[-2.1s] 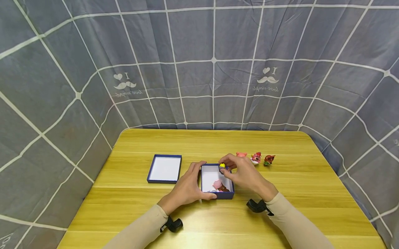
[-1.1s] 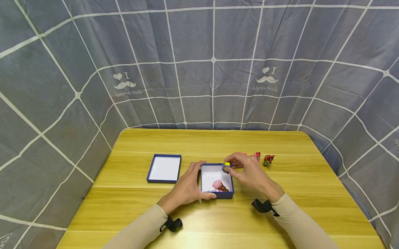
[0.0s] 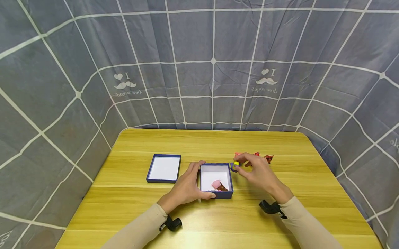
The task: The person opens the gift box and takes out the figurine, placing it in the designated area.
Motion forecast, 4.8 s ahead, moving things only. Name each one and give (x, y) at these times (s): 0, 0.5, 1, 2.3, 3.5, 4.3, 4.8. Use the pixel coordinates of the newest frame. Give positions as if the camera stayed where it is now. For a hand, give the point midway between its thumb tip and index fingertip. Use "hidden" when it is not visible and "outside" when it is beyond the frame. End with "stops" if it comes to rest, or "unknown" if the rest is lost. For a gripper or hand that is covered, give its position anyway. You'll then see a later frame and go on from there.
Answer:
yellow and blue figurine: (235, 166) (238, 168) (240, 170) (241, 175) (239, 174) (239, 174) hidden
right hand: (234, 165) (237, 167) (240, 169) (240, 175) (236, 172) (225, 172) (219, 176)

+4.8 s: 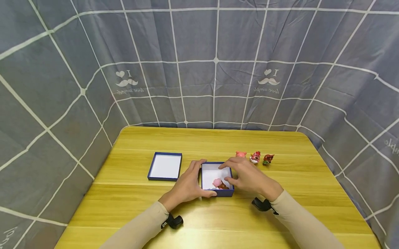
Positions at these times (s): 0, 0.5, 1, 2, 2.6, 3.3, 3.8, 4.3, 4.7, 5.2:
right hand: (221, 175) (217, 178) (213, 180) (211, 183) (210, 184) (212, 187) stops

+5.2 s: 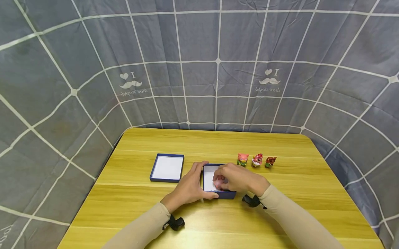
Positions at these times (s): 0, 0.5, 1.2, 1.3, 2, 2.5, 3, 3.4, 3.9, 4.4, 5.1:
round pale pink figurine: (219, 183) (218, 182) (219, 178) (219, 178) (221, 176) (222, 174) (226, 173) (228, 172) (232, 172) (239, 171) (250, 171)
right hand: (215, 186) (214, 184) (214, 180) (214, 180) (216, 178) (217, 176) (220, 175) (224, 174) (226, 172) (234, 173) (246, 173)

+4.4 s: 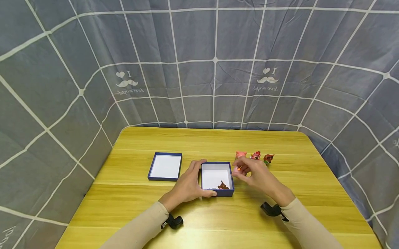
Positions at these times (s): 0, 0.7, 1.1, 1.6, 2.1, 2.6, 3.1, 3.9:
round pale pink figurine: (237, 170) (248, 170) (254, 170) (256, 171) (257, 173) (257, 176) (255, 175) (253, 175)
right hand: (232, 172) (244, 172) (249, 170) (253, 169) (254, 172) (253, 175) stops

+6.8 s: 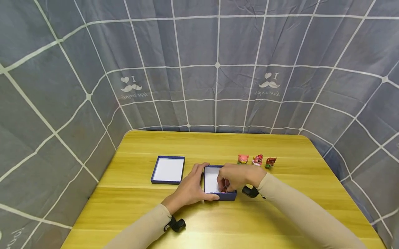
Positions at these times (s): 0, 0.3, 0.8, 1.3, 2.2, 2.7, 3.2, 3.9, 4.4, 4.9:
brown figurine: (225, 187) (224, 187) (223, 185) (222, 182) (220, 180) (220, 178) (222, 176) (223, 175) (230, 174) (238, 174)
right hand: (222, 192) (222, 191) (218, 188) (218, 185) (216, 180) (216, 179) (217, 178) (220, 177) (228, 176) (236, 176)

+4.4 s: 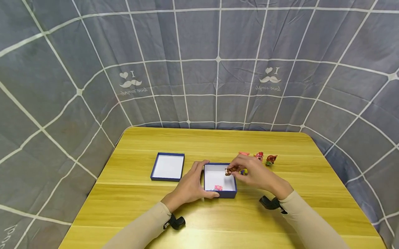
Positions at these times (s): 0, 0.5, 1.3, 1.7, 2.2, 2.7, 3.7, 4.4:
brown figurine: (231, 170) (240, 170) (258, 167) (267, 167) (272, 171) (274, 174) stops
right hand: (228, 172) (237, 172) (255, 168) (263, 169) (270, 172) (271, 174) (273, 174) (262, 172)

